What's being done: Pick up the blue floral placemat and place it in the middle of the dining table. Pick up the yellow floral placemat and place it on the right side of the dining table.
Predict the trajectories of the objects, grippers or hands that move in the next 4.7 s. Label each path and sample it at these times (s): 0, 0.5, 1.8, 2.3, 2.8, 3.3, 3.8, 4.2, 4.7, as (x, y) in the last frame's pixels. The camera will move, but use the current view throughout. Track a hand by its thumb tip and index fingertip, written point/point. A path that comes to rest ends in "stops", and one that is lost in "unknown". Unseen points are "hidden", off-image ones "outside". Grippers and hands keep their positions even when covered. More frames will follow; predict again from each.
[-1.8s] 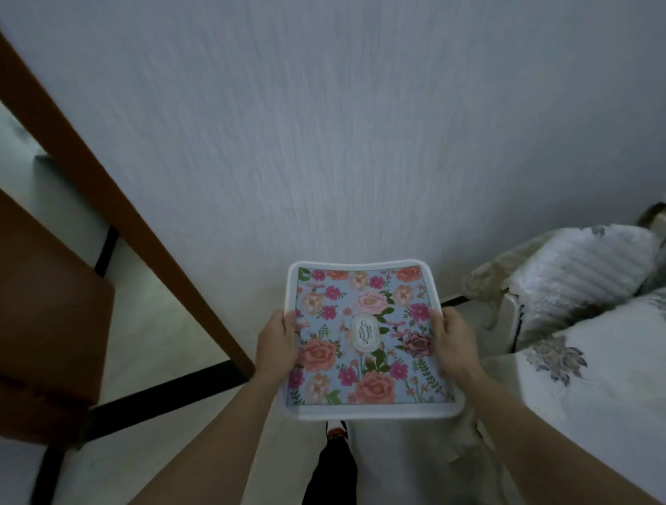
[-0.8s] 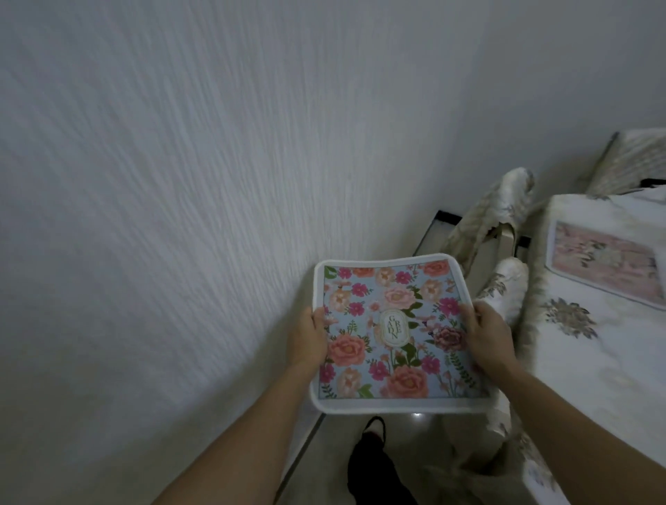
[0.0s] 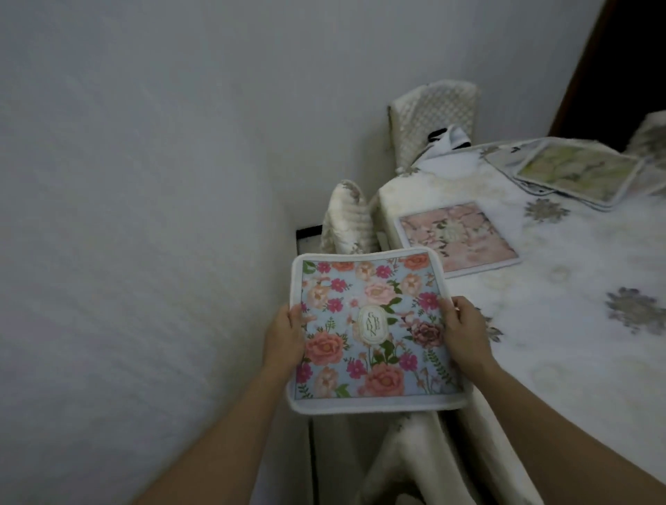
blue floral placemat: (373, 326) (543, 363) (552, 432) (551, 427) (550, 426) (548, 423) (566, 404) stops
left hand: (297, 305)/(307, 318) (502, 278)/(489, 295) (537, 336)/(530, 334) (529, 329)/(525, 328) (553, 384)/(579, 369) (556, 378)/(574, 354) (656, 452)/outside outside outside
right hand: (442, 299)/(441, 318) outside/(652, 417) (646, 499)/(631, 501) (639, 490)/(626, 495) (566, 401)/(612, 415) (582, 426)/(644, 445) outside outside outside

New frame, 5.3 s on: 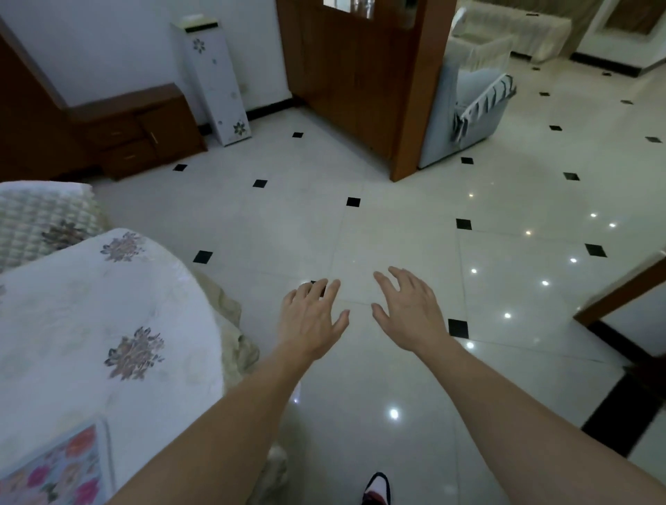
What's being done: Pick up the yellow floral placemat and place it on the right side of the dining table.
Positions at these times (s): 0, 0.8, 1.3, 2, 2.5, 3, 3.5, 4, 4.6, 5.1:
left hand: (345, 310)/(333, 283) (281, 201)/(270, 187) (234, 157)/(223, 152) (178, 108)/(166, 110) (120, 114)/(104, 116) (28, 111)/(10, 112) outside outside outside outside
right hand: (376, 305)/(380, 274) (304, 197)/(304, 180) (250, 155)/(248, 142) (187, 109)/(182, 102) (130, 113)/(120, 108) (38, 108)/(29, 103) outside outside outside outside

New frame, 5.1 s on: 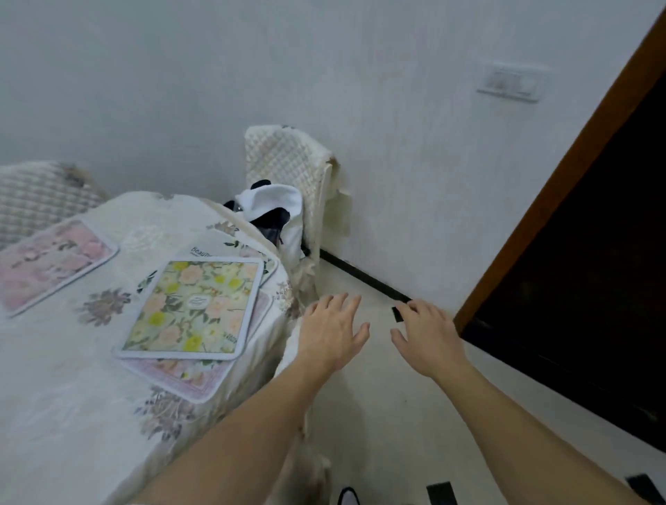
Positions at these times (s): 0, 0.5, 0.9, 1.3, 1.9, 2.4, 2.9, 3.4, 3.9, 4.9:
yellow floral placemat: (196, 305) (196, 305) (193, 294) (197, 304) (186, 299) (154, 272) (78, 404) outside hidden hidden
left hand: (366, 323)/(354, 298) (229, 292)/(211, 279) (170, 305)/(147, 311) (167, 331)/(149, 353) (135, 334)/(148, 339) (79, 307)/(95, 318) outside outside unknown
right hand: (394, 328)/(398, 306) (261, 286)/(257, 270) (212, 267)/(206, 258) (214, 260)/(212, 252) (197, 254)/(206, 258) (182, 223)/(188, 232) (92, 319)/(104, 324) outside unknown

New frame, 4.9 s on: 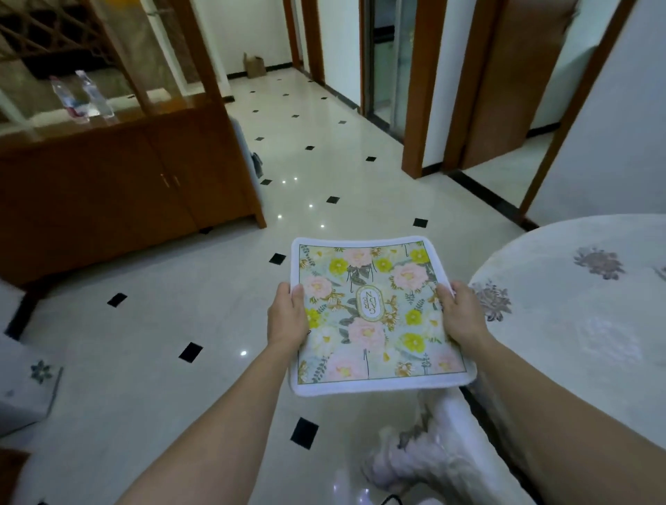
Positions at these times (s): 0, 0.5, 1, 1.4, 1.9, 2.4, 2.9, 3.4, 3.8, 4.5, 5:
yellow floral placemat: (369, 305) (531, 314) (614, 389) (588, 388) (587, 388) (587, 389) (586, 389) (590, 386) (606, 395) stops
left hand: (297, 286)/(298, 303) (477, 255)/(471, 268) (580, 312)/(571, 318) (552, 321)/(551, 323) (550, 320)/(544, 318) (548, 320)/(544, 316) (577, 370)/(593, 347) (586, 362)/(601, 340) (626, 356)/(653, 337) outside outside
right hand: (442, 285)/(439, 296) (640, 338)/(629, 350) outside outside outside outside (600, 391)/(648, 394) (618, 396)/outside (654, 392)/outside outside unknown

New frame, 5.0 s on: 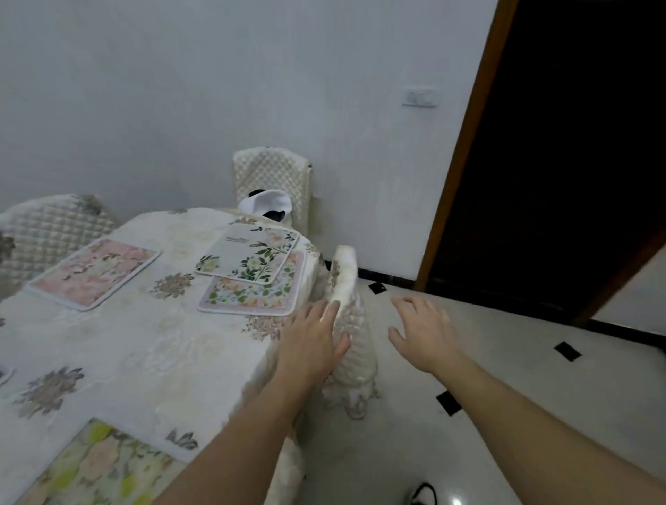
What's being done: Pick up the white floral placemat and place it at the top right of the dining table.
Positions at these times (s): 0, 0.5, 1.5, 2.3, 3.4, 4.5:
white floral placemat: (248, 253) (248, 253) (248, 253) (248, 253) (254, 263) (286, 211)
left hand: (347, 334)/(336, 308) (424, 267)/(410, 252) (352, 214)/(339, 208) (263, 244)/(246, 248) (226, 260)/(229, 268) (254, 201)/(259, 211)
right hand: (390, 327)/(393, 299) (458, 266)/(459, 250) (375, 210)/(370, 201) (286, 222)/(277, 218) (258, 225)/(261, 229) (300, 174)/(301, 178)

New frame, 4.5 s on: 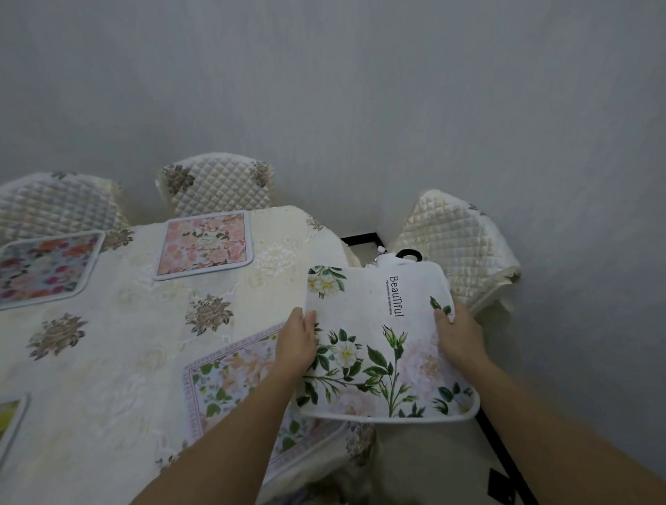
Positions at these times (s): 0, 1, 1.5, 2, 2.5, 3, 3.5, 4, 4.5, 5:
white floral placemat: (379, 338) (417, 280) (369, 265) (328, 268) (311, 274) (305, 284) (304, 290) (311, 289) (317, 290) (318, 290)
left hand: (310, 312)/(309, 330) (367, 274)/(372, 288) (323, 271)/(330, 284) (293, 291)/(303, 297) (300, 303)/(313, 310) (303, 316)/(312, 317) (303, 322)/(310, 323) (309, 322)/(317, 324) (316, 320)/(322, 323) (316, 321)/(327, 336)
right hand: (438, 310)/(440, 315) (447, 248)/(445, 257) (387, 226)/(388, 234) (328, 225)/(334, 232) (297, 236)/(304, 238) (288, 246)/(284, 249) (288, 250)/(280, 254) (297, 250)/(290, 252) (302, 250)/(294, 251) (302, 251)/(296, 250)

